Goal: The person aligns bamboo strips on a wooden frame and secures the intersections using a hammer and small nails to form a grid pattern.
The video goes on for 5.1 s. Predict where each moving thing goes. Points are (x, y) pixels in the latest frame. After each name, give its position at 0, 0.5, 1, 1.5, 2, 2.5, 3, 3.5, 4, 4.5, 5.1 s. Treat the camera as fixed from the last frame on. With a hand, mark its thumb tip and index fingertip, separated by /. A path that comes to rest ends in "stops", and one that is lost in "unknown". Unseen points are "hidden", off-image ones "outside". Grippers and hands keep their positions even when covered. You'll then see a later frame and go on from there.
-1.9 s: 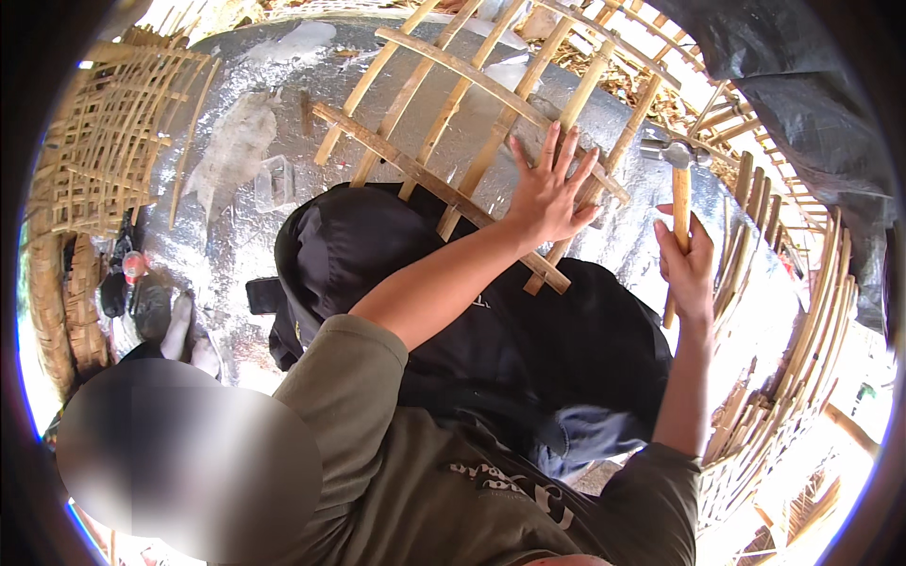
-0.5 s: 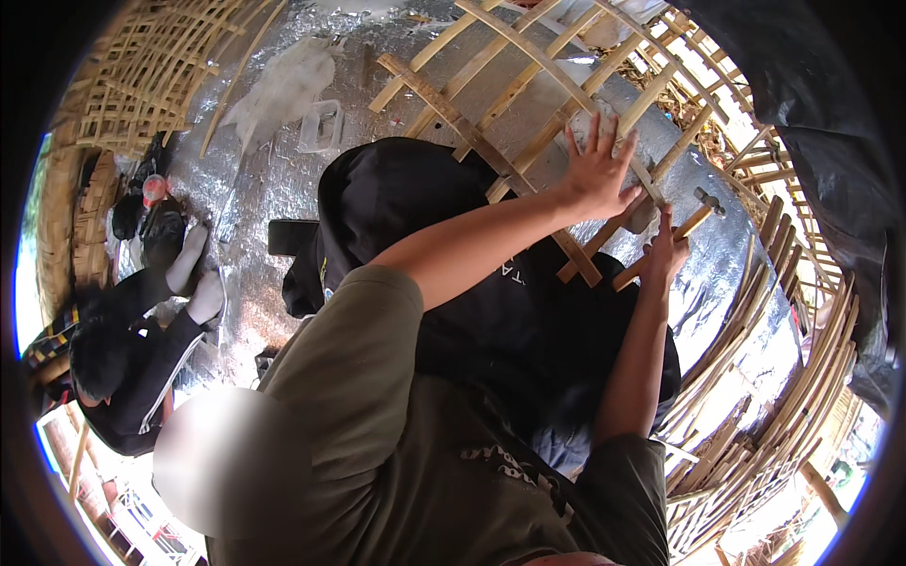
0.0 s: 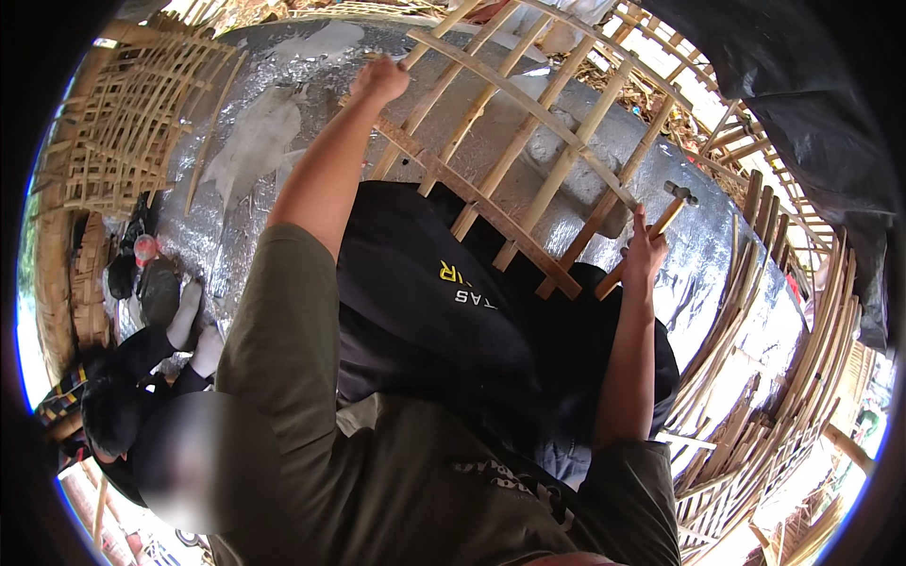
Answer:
bamboo grid panel: (535, 113) (555, 119) (589, 119) (647, 177) (657, 177) (660, 161) (680, 119) (625, 143) (644, 180) (654, 203) (651, 203)
wooden-handled hammer: (653, 232) (645, 239) (676, 258) (741, 322) (752, 295) (773, 337) (766, 356) (710, 296) (709, 321) (665, 275) (659, 264)
left hand: (407, 62)/(392, 67) (414, 51)/(399, 64) (457, 45)/(433, 64) (509, 119)/(493, 140) (526, 140)/(523, 154) (530, 105)/(531, 120) (548, 64)/(545, 81) (495, 112)/(506, 139) (523, 140)/(527, 166) (552, 148)/(555, 178) (553, 155)/(552, 182)
right hand: (639, 206)/(635, 234) (643, 212)/(633, 224) (685, 228)/(679, 231) (742, 295)/(740, 291) (750, 270)/(748, 275) (784, 320)/(776, 313) (787, 348)/(775, 325) (726, 283)/(710, 273) (732, 301)/(713, 299) (666, 262)/(653, 268) (659, 253)/(647, 259)

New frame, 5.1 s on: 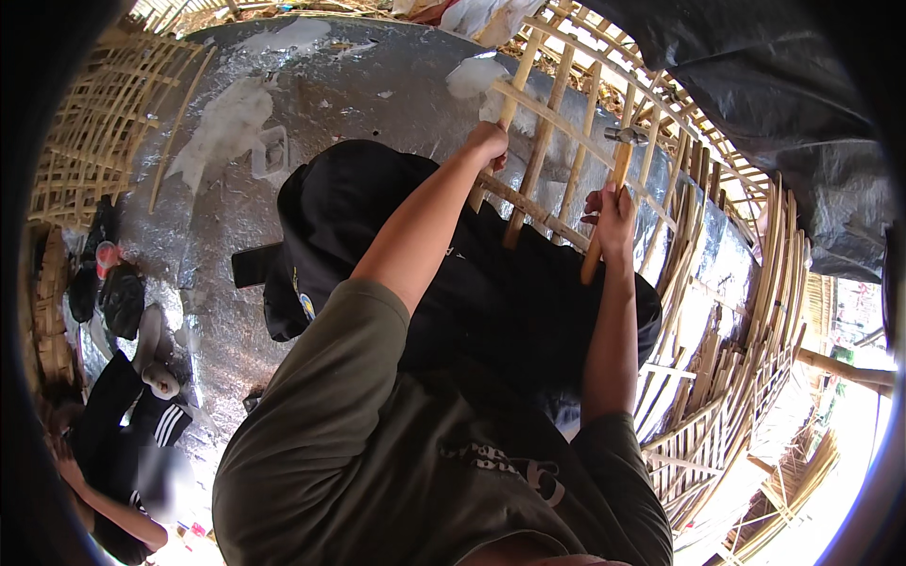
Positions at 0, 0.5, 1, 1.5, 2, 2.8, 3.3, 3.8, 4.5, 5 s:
bamboo grid panel: (595, 150) (602, 147) (593, 154) (592, 153) (591, 145) (591, 137) stops
wooden-handled hammer: (612, 192) (594, 160) (557, 165) (562, 153) (587, 139) (566, 121) (563, 124) (564, 126) stops
left hand: (506, 119)/(506, 143) (508, 125)/(508, 149) (496, 120)/(492, 141) (494, 114)/(487, 136) (499, 115)/(495, 140) (499, 145)/(500, 157) (498, 147)/(498, 159) (501, 145)/(504, 160) (502, 144)/(502, 153) (503, 141)/(504, 148)
right hand: (610, 182)/(600, 191) (591, 147)/(580, 151) (556, 165)/(554, 170) (559, 152)/(558, 153) (583, 141)/(585, 131) (565, 121)/(566, 113) (556, 129)/(553, 116) (571, 129)/(554, 112) (570, 127)/(557, 112) (576, 128)/(564, 113)

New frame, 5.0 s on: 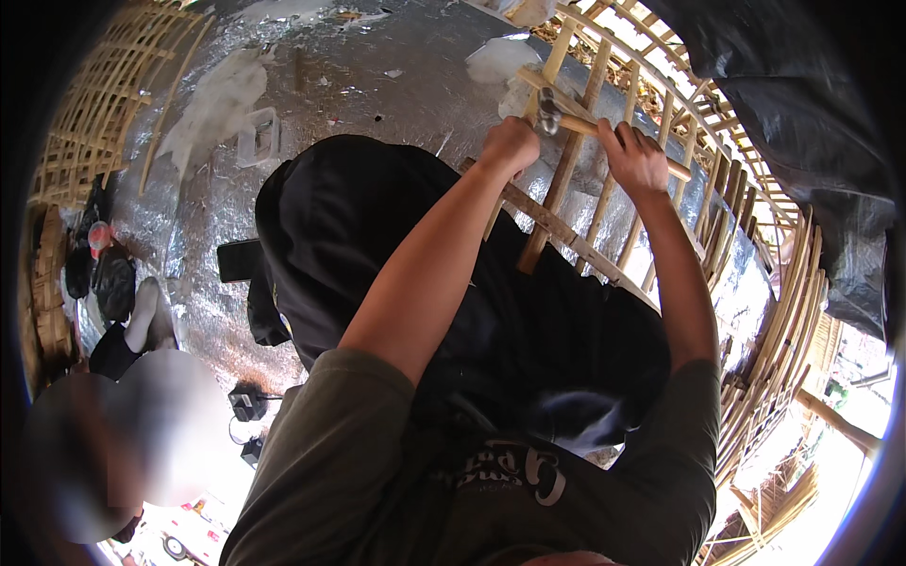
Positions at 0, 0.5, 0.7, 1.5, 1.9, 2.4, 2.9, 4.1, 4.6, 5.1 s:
wooden-handled hammer: (606, 136) (605, 132) (604, 135) (612, 134) (607, 137) (610, 139) (599, 124) (617, 106) (616, 99) (621, 107)
right hand: (613, 135)/(602, 116) (607, 131)/(602, 120) (606, 129)/(602, 121) (614, 129)/(612, 122) (611, 130)/(607, 122) (613, 133)/(606, 123) (603, 126)/(598, 117) (609, 79)/(609, 104) (598, 74)/(607, 101) (607, 81)/(612, 106)

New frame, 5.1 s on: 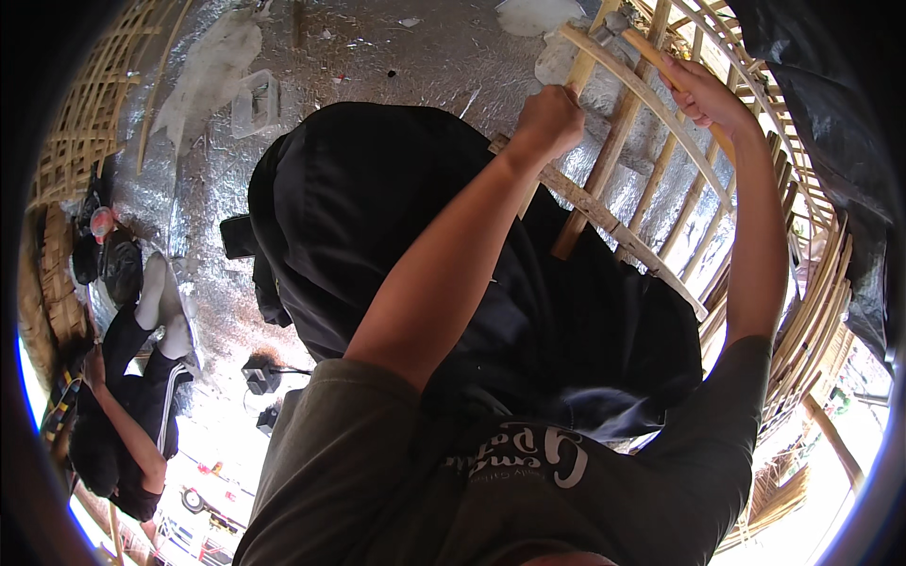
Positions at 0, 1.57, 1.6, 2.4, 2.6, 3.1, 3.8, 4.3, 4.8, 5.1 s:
wooden-handled hammer: (679, 82) (692, 70) (685, 75) (690, 65) (681, 76) (673, 70) (685, 90) (688, 78) (684, 87) (657, 101)
right hand: (666, 51)/(669, 79) (673, 50)/(680, 76) (670, 51)/(679, 78) (677, 46)/(682, 72) (670, 54)/(679, 81) (667, 54)/(678, 83) (681, 73)/(677, 94) (670, 70)/(666, 72) (668, 80)/(669, 81) (656, 98)/(656, 104)

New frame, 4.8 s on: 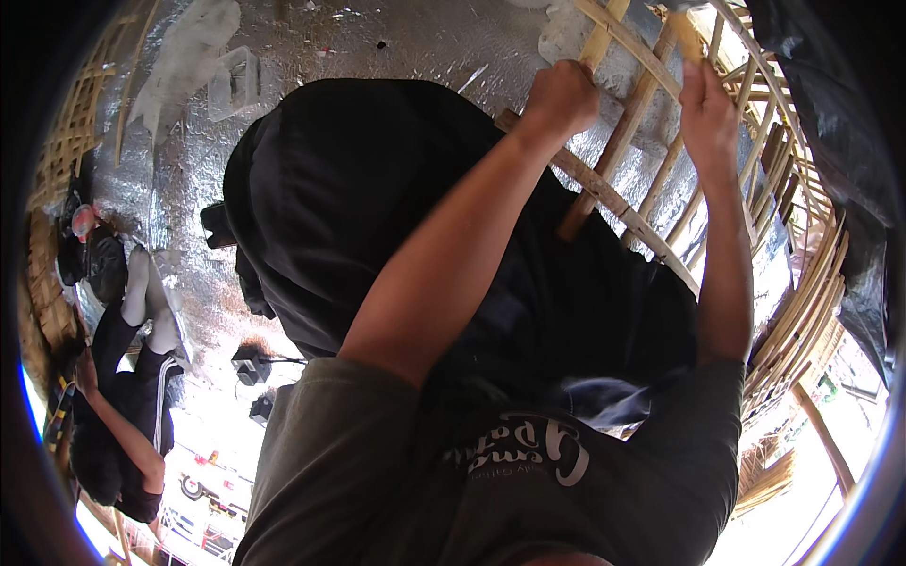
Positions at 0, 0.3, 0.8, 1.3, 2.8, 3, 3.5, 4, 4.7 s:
wooden-handled hammer: (699, 74) (668, 85) (673, 86) (663, 87) (673, 84) (656, 87) (673, 88) (702, 93) (653, 87)
right hand: (683, 64)/(682, 65) (668, 82)/(667, 87) (673, 82)/(677, 87) (664, 87)/(668, 89) (655, 83)/(665, 85) (646, 84)/(658, 86) (663, 85)/(674, 91) (696, 95)/(701, 104) (645, 85)/(663, 89)

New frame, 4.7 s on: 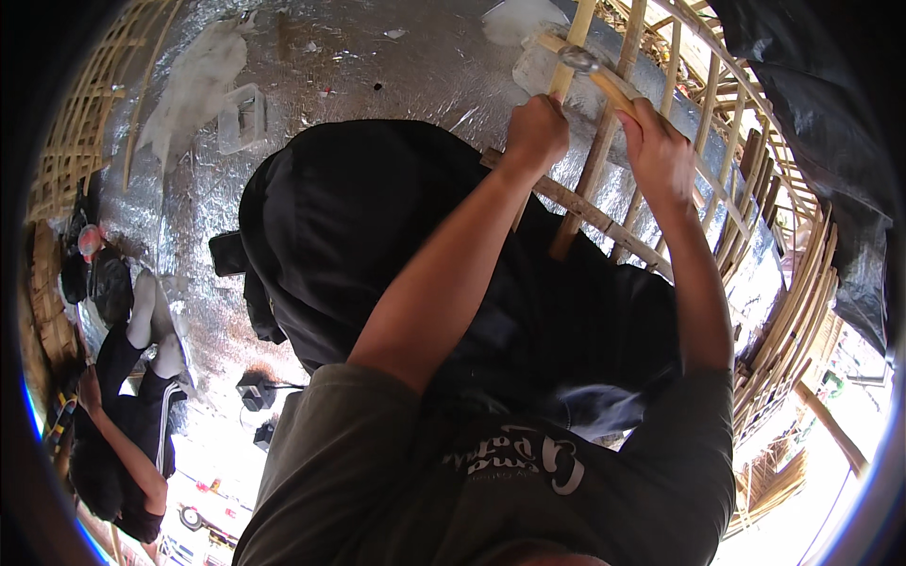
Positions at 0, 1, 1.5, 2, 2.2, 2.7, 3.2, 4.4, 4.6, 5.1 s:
bamboo grid panel: (657, 125) (815, 88) hidden (714, 22) (698, 1) (705, 36) (693, 51) (664, 52) (656, 54) (655, 53)
wooden-handled hammer: (626, 109) (698, 374) hidden hidden hidden hidden hidden hidden hidden hidden
left hand: (559, 94)/(552, 115) outside unknown
right hand: (618, 108)/(636, 109) (715, 371)/(700, 366) (642, 324)/(632, 317) (678, 337)/(685, 332) (796, 332)/(806, 328) (791, 243)/(798, 225) (788, 244)/(757, 210) (765, 214)/(733, 212) (760, 213)/(727, 209) (760, 217)/(726, 198)

